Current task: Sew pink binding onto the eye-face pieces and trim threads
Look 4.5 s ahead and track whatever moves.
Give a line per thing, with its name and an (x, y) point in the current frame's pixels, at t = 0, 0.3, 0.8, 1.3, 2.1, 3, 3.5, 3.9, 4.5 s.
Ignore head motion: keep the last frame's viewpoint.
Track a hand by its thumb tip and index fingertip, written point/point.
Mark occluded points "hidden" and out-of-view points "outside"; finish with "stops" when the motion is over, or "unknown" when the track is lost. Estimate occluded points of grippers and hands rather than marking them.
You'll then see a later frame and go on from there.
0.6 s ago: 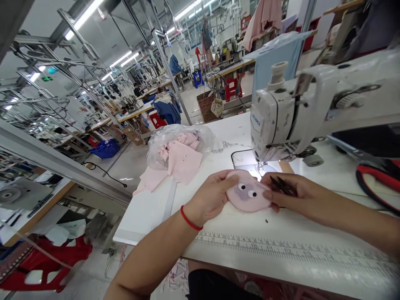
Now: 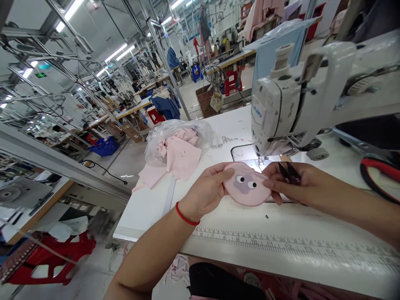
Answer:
round pink face piece with bound edge: (246, 185) (247, 189) (251, 190) (256, 193) (294, 238) hidden hidden hidden hidden
black thread snips: (289, 173) (290, 172) (286, 181) (286, 174) outside hidden hidden hidden (295, 231)
square pink fabric piece with eyes: (182, 157) (182, 157) (182, 157) (182, 157) (182, 157) (182, 157) (183, 156) (224, 204) (245, 189)
left hand: (241, 166)/(244, 168) (250, 173)/(248, 174) (246, 175)/(244, 178) (255, 180)/(253, 178) (373, 231)/(315, 234) outside (190, 172)/(187, 168) (212, 190)/(212, 193) (239, 200)/(238, 195)
right hand: (254, 184)/(262, 183) (256, 187)/(261, 181) (254, 198)/(258, 192) (254, 181)/(258, 184) outside unknown

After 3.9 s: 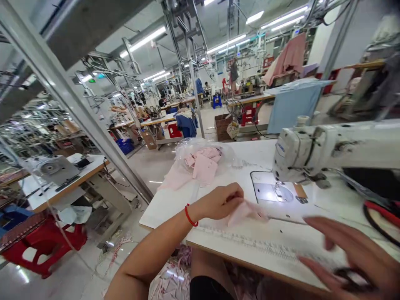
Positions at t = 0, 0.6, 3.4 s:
square pink fabric piece with eyes: (246, 212) (261, 208) (254, 185)
left hand: (239, 198)/(237, 201) (257, 214)/(256, 210) unknown

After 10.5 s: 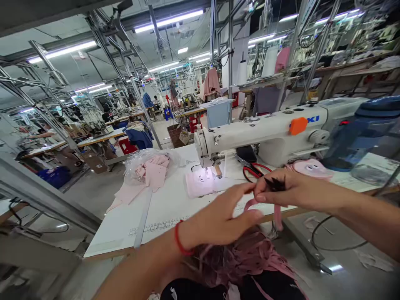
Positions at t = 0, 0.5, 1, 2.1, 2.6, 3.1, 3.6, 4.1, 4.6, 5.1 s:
black thread snips: (276, 185) (306, 189) (261, 198) (229, 218) (220, 193) (220, 206) (220, 191) (227, 194) (230, 196) (233, 198)
square pink fabric piece with eyes: (201, 181) (201, 181) (201, 181) (201, 181) (201, 181) (199, 182) (199, 189) (201, 190) stops
long pink binding strip: (253, 203) (255, 207) (236, 218) (216, 209) (213, 195) (214, 202) (215, 197) (219, 199) (220, 200) (222, 201)
left hand: (256, 212)/(255, 193) (238, 216)/(233, 222) (243, 212)/(242, 219) (219, 184)/(213, 195) (212, 168)/(207, 179) (207, 189)/(215, 187) (210, 211)/(216, 199) (203, 191)/(205, 192) (205, 194)/(209, 190) (208, 197)/(211, 195)
right hand: (256, 195)/(260, 204) (277, 189)/(281, 204) (236, 200)/(243, 207) (231, 208)/(211, 204) (219, 183)/(207, 186) (213, 194)/(213, 195) (223, 183)/(209, 187) (230, 191)/(212, 190) (233, 192)/(213, 190) (237, 196)/(214, 191)

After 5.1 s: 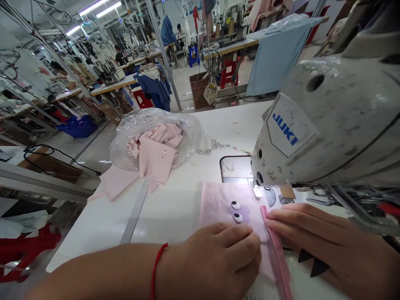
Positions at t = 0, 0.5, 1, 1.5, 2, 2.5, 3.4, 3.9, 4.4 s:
black thread snips: (314, 262) (311, 259) (309, 256) (306, 252) (304, 253) (302, 250) (299, 257) (293, 245) (294, 241)
square pink fabric piece with eyes: (236, 218) (237, 218) (236, 220) (237, 219) (237, 220) (237, 220) (234, 218) (232, 207) (232, 203)
long pink binding strip: (277, 248) (278, 251) (279, 255) (277, 253) (277, 254) (275, 252) (272, 260) (267, 253) (267, 253)
left hand: (260, 270)/(262, 252) (260, 266)/(260, 251) (260, 246)/(263, 225) (257, 244)/(265, 224) (260, 245)/(263, 223) (260, 246)/(256, 233) (277, 275)/(266, 233) (263, 245)/(263, 218) (262, 238)/(265, 215)

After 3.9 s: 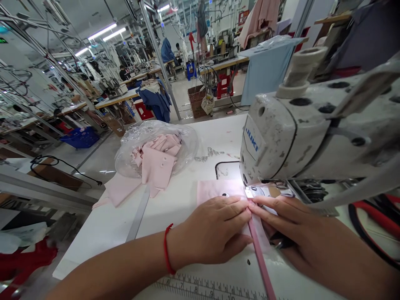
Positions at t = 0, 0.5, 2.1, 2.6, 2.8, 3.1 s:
black thread snips: (281, 241) (282, 237) (293, 251) (289, 253) (287, 254) (283, 251)
long pink binding strip: (258, 248) (258, 249) (276, 253) (272, 254) stops
left hand: (253, 240)/(253, 217) (251, 233)/(254, 214) (280, 284)/(279, 277) (239, 221)/(252, 214) (241, 224)/(254, 215) (242, 224)/(255, 210)
right hand: (285, 231)/(247, 205) (280, 224)/(250, 203) (287, 229)/(253, 219) stops

